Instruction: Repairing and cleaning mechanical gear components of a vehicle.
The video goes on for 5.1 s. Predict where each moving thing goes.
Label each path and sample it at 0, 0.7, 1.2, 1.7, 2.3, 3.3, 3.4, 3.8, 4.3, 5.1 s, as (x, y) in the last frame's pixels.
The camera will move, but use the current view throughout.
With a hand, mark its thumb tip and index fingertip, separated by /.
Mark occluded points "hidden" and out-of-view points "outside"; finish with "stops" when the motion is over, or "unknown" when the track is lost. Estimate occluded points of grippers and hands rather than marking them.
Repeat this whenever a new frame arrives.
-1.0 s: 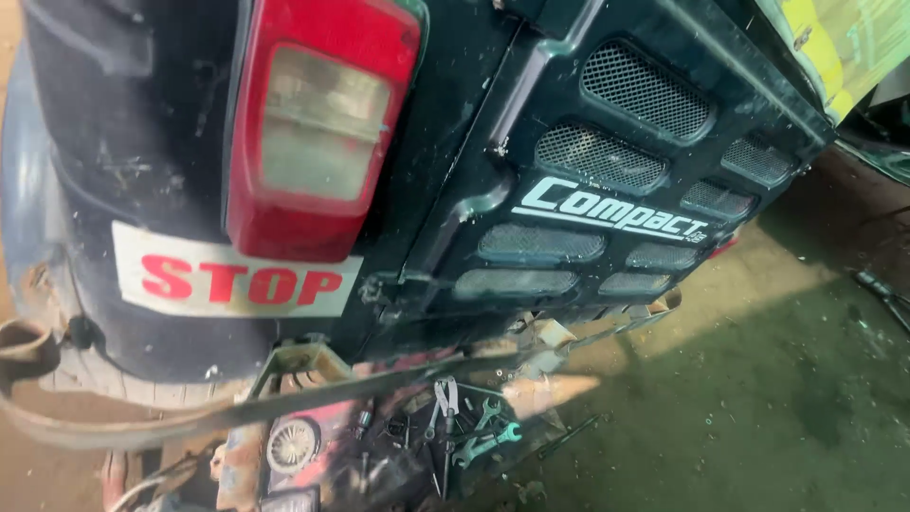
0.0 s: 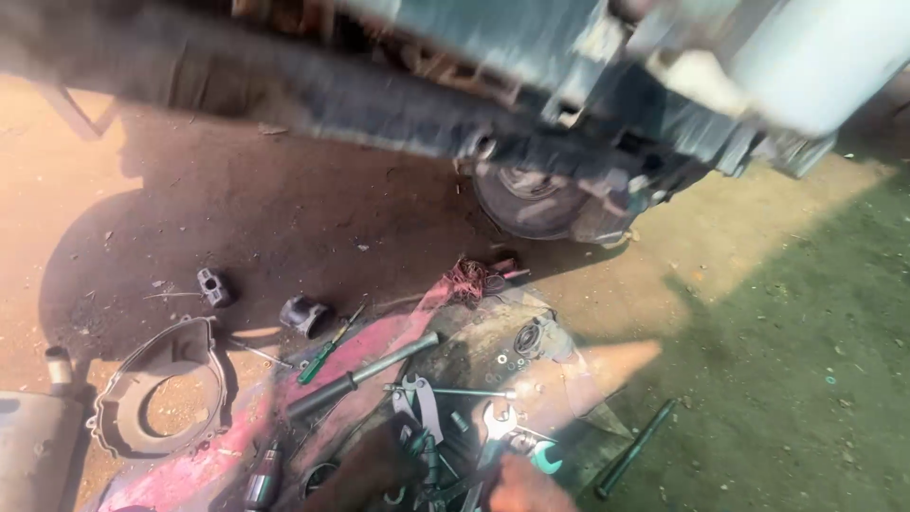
metal starter drive gear: (417, 455) (334, 366) (357, 326) (344, 331) (236, 314) (313, 329) (349, 334) (380, 332) (364, 364) (428, 350)
green-handled flat screwdriver: (328, 348) (328, 348) (328, 348) (328, 348) (328, 348) (408, 399) (435, 404) (503, 335) (525, 397) (532, 407)
long metal socket wrench: hidden hidden (479, 355) (494, 319) (434, 429) hidden hidden hidden hidden hidden
left hand: (406, 508)/(401, 463) (324, 319)/(349, 327) (345, 287)/(368, 298) (330, 303)/(353, 313) (217, 267)/(236, 271) (305, 295)/(322, 295) (336, 296)/(349, 299) (386, 304)/(389, 300) (394, 381)/(398, 358) (415, 308)/(439, 310)
right hand: outside/(507, 499) (460, 394)/(462, 369) (506, 412)/(505, 371) (490, 393)/(489, 350) (457, 438)/(452, 419) (424, 403)/(434, 381) (432, 401)/(439, 380) (498, 366)/(501, 333) (537, 429)/(534, 387) (540, 437)/(532, 387)

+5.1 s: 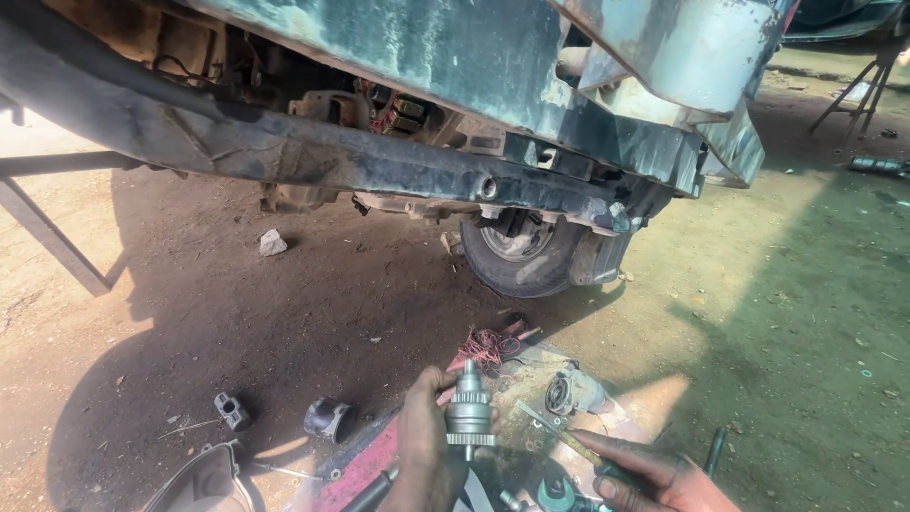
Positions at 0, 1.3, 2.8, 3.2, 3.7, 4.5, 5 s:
metal starter drive gear: (469, 411) (521, 424) (507, 417) (500, 412) (493, 413) (490, 413) (503, 415)
green-handled flat screwdriver: (586, 452) (643, 427) (596, 454) (584, 451) (565, 451) (565, 455) (571, 451)
left hand: (448, 369)/(470, 370) (522, 402)/(523, 378) (553, 415)/(533, 408) (552, 417)/(524, 401) (545, 414)/(516, 397) (536, 410)/(511, 395) (545, 416)/(526, 404)
right hand: (603, 484)/(579, 434) (630, 472)/(596, 431) (605, 486)/(575, 449) (612, 487)/(583, 446) (591, 482)/(573, 443) (593, 481)/(568, 444) (604, 493)/(572, 442)

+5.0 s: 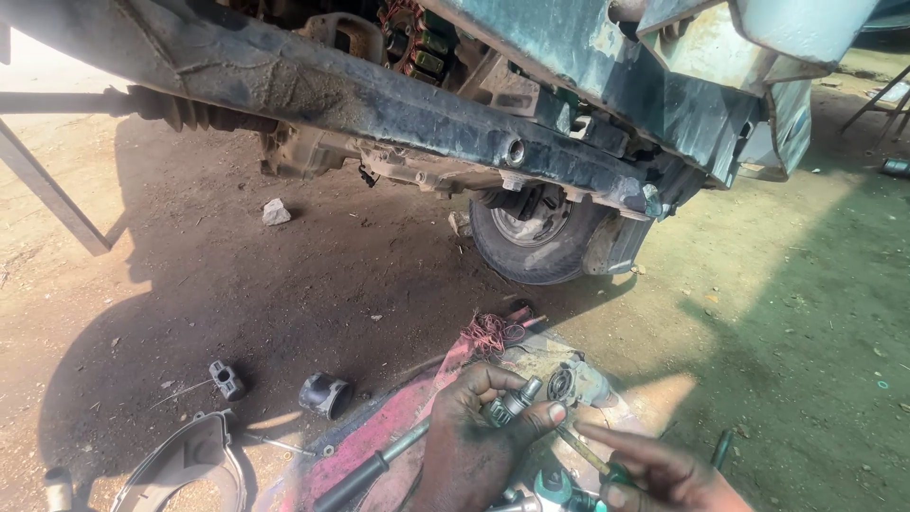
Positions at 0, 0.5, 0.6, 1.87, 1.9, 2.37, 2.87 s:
green-handled flat screwdriver: (591, 458) (593, 460) (590, 456) (567, 445) (567, 447) (596, 452) (566, 463)
left hand: (555, 411)/(533, 396) (556, 412)/(527, 393) (554, 408)/(528, 394) (545, 394)/(520, 388) (546, 393)/(521, 387) (565, 419)/(528, 393) (549, 402)/(516, 381)
right hand: (608, 494)/(576, 438) (612, 488)/(579, 440) (610, 487)/(579, 440) (579, 472)/(571, 437) (579, 478)/(572, 433) (615, 478)/(583, 437) (584, 491)/(570, 445)

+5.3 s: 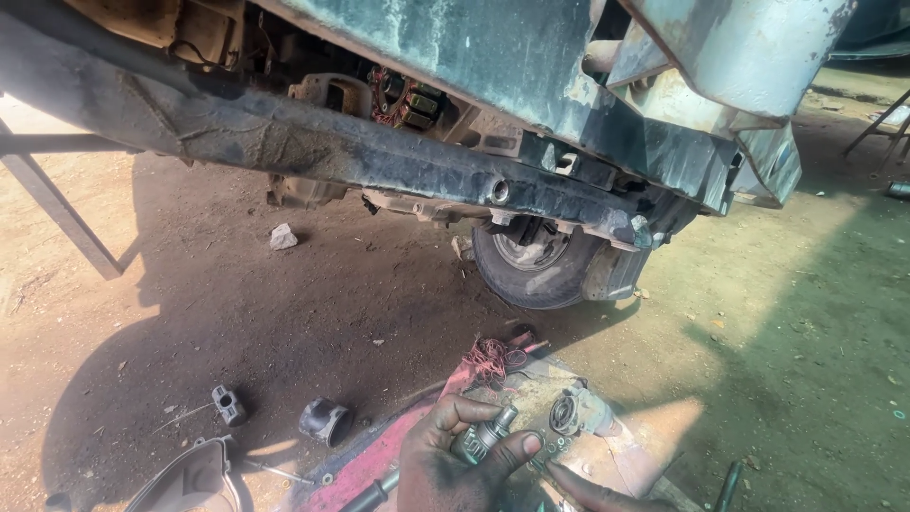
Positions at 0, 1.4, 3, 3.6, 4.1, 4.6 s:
green-handled flat screwdriver: hidden hidden (569, 491) (556, 484) (538, 484) (555, 484)
left hand: (529, 440)/(507, 419) (513, 427)/(487, 405) (531, 441)/(516, 412) (519, 433)/(502, 413) (507, 420)/(491, 405) (507, 422)/(494, 404)

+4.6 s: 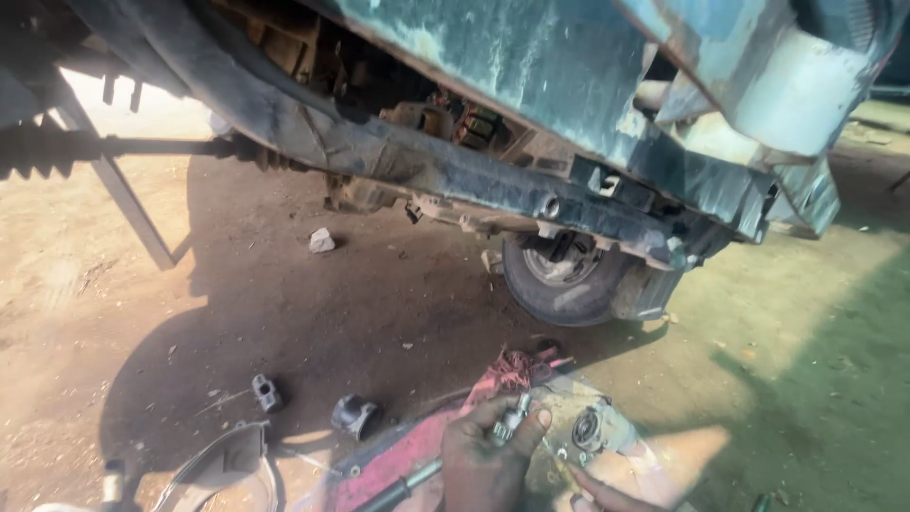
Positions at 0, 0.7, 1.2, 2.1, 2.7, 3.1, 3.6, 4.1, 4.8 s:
metal starter drive gear: (508, 424) (510, 439) (521, 448) (513, 438) (518, 438) (519, 431) (520, 445) (518, 445) (528, 448)
green-handled flat screwdriver: (572, 482) (603, 436) (593, 458) (574, 474) (577, 473) (595, 450) (601, 470) stops
left hand: (533, 413)/(521, 395) (518, 404)/(519, 398) (517, 400)/(533, 405) (515, 415)/(525, 408) (511, 399)/(521, 404) (511, 388)/(519, 393) (512, 398)/(531, 400) (516, 414)/(534, 405) (531, 422)/(541, 397)
right hand: (577, 485)/(565, 450) (617, 469)/(598, 442) (605, 484)/(582, 448) (595, 497)/(564, 460) (590, 492)/(575, 455) (603, 475)/(590, 439) (612, 491)/(587, 440) (607, 498)/(581, 445) (622, 498)/(586, 470)

